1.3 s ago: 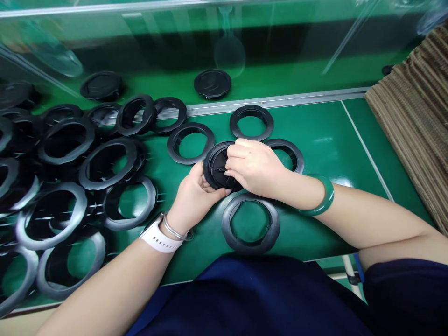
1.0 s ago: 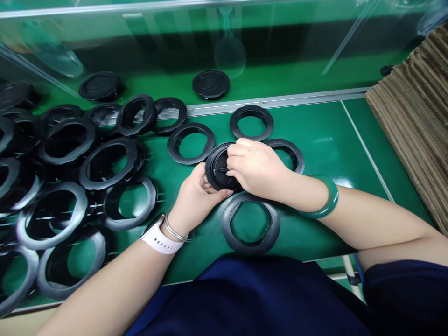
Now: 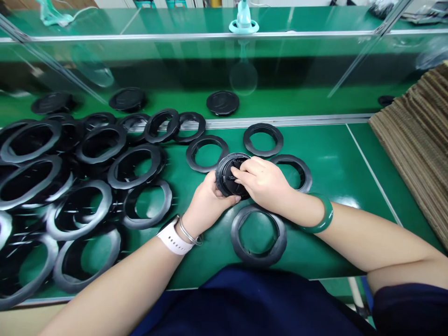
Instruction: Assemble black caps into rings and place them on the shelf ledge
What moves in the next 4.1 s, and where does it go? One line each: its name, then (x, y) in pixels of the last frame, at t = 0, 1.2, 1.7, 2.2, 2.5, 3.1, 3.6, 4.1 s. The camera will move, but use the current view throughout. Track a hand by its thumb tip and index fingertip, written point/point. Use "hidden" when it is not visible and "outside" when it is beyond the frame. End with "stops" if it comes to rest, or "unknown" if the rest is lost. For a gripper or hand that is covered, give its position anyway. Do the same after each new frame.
left hand: (242, 198)/(229, 172) (242, 200)/(229, 174) (238, 197)/(221, 170) (228, 180)/(225, 171) (231, 184)/(227, 173) stops
right hand: (239, 176)/(232, 171) (235, 179)/(233, 177) (243, 163)/(245, 159) (240, 167)/(241, 164) (241, 169)/(237, 166) (241, 171)/(245, 169) (235, 185)/(236, 166) (238, 184)/(239, 166)

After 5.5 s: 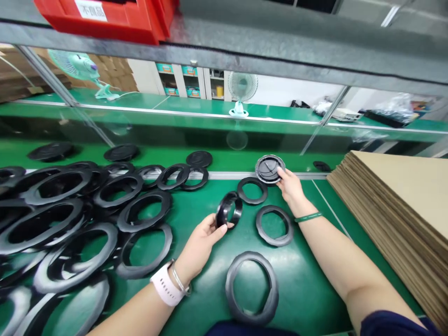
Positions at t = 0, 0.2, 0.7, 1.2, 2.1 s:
black ring with fitted cap: (270, 169) (258, 156) (243, 162) stops
black plastic ring: (229, 211) (226, 214) (229, 219) stops
black round cap: hidden hidden hidden (303, 167) (230, 214)
left hand: (228, 224)/(228, 222) (229, 224)/(230, 223) (228, 226)/(229, 230) (229, 236)/(225, 225) (234, 239)/(225, 219)
right hand: (277, 167)/(276, 167) (259, 160)/(261, 158) (303, 158)/(308, 156) (305, 163)/(309, 164) (234, 215)/(233, 212)

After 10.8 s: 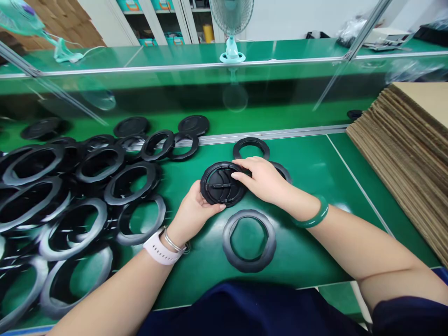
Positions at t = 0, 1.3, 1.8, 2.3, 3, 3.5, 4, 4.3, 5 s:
black plastic ring: (223, 185) (224, 192) (224, 192) (224, 188) (227, 189) (227, 190) (222, 192) stops
black round cap: (223, 184) (224, 191) (224, 192) (223, 188) (226, 191) (226, 191) (222, 193) stops
left hand: (229, 205)/(216, 183) (230, 206)/(218, 188) (230, 208)/(220, 187) (228, 205)/(217, 182) (228, 207)/(218, 182) (228, 205)/(218, 182) (220, 196)/(214, 186) stops
right hand: (233, 173)/(232, 162) (225, 192)/(217, 183) (221, 195)/(217, 189) (233, 172)/(231, 162) (230, 177)/(234, 175) (231, 176)/(235, 175) (225, 195)/(222, 173) (226, 196)/(223, 175) (228, 196)/(228, 180)

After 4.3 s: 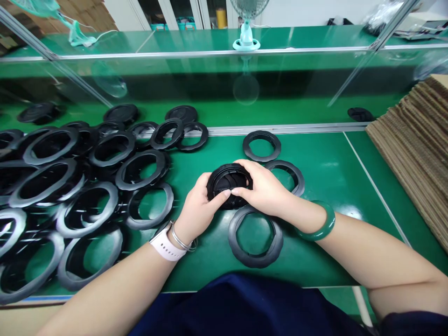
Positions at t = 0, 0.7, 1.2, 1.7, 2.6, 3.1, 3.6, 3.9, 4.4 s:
black plastic ring: (230, 186) (229, 188) (263, 142) (268, 138) (231, 107) stops
black round cap: (230, 187) (229, 189) (263, 141) (267, 133) (231, 106) stops
black plastic ring: (255, 235) (255, 235) (255, 235) (240, 226) (251, 207) (243, 207) (241, 200) (241, 196) (239, 192)
black round cap: hidden hidden hidden hidden hidden (337, 113) (326, 112) (312, 113) (233, 185)
left hand: (229, 190)/(221, 178) (227, 191)/(221, 180) (240, 231)/(236, 220) (244, 266)/(245, 246) (239, 217)/(246, 215) (234, 187)/(237, 199) (240, 222)/(237, 193) (236, 219)/(232, 194) unknown
right hand: (234, 189)/(231, 168) (235, 190)/(236, 174) (257, 144)/(271, 133) (280, 124)/(274, 127) (263, 112)/(265, 107) (333, 109)/(339, 109) (333, 110)/(334, 109) (317, 110)/(317, 107) (239, 186)/(236, 185)

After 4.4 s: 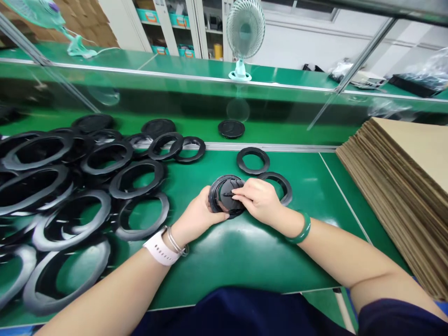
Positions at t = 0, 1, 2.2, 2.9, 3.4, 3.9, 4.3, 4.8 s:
right hand: (236, 195)/(232, 194) (238, 197)/(235, 199) (234, 198)/(236, 196) (236, 195)/(235, 197) (237, 197)/(236, 202) (240, 201)/(238, 204) (238, 201)/(237, 205) (234, 191)/(238, 182)

